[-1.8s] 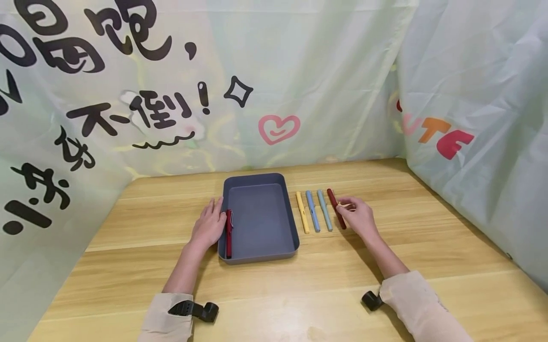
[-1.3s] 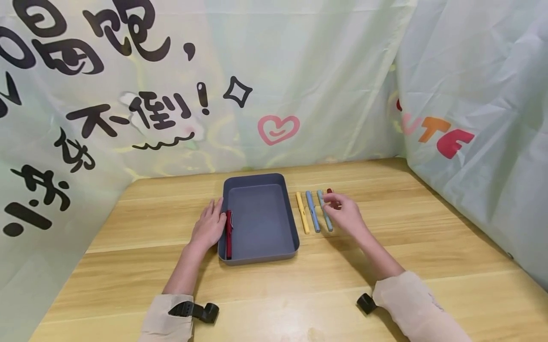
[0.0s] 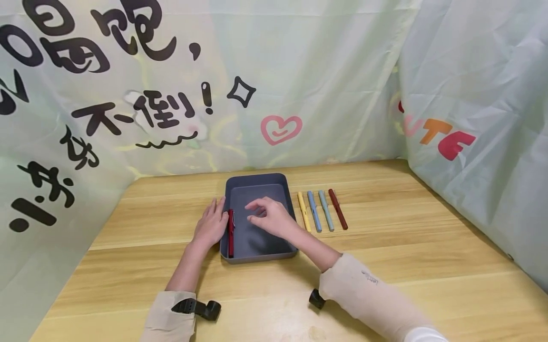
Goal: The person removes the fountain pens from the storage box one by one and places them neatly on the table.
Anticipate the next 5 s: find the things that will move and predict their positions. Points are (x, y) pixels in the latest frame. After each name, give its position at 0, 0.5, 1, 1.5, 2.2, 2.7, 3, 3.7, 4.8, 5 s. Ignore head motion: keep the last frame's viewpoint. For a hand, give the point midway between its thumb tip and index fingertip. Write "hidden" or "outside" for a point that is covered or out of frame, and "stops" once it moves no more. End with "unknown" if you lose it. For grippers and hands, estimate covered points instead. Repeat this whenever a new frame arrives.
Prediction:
dark red fountain pen: (231, 233) (231, 233) (230, 233) (232, 233) (242, 229) (246, 227) (251, 225) (264, 217) (291, 206) (296, 205)
right hand: (251, 216) (236, 229) (232, 238) (233, 242) (243, 239) (249, 235) (254, 233) (270, 225) (297, 214) (302, 212)

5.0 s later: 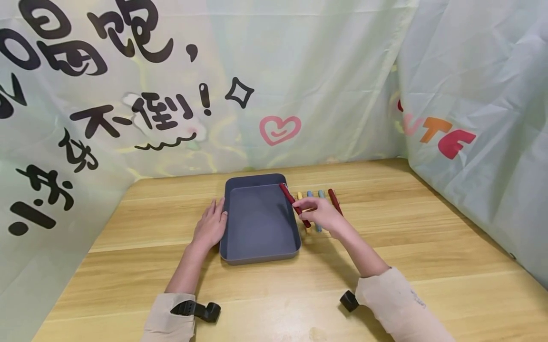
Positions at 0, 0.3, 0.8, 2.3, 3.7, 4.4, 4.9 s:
dark red fountain pen: (295, 205) (302, 204) (315, 202) (346, 198) (349, 205) stops
right hand: (301, 212) (308, 210) (321, 208) (353, 203) (356, 209) stops

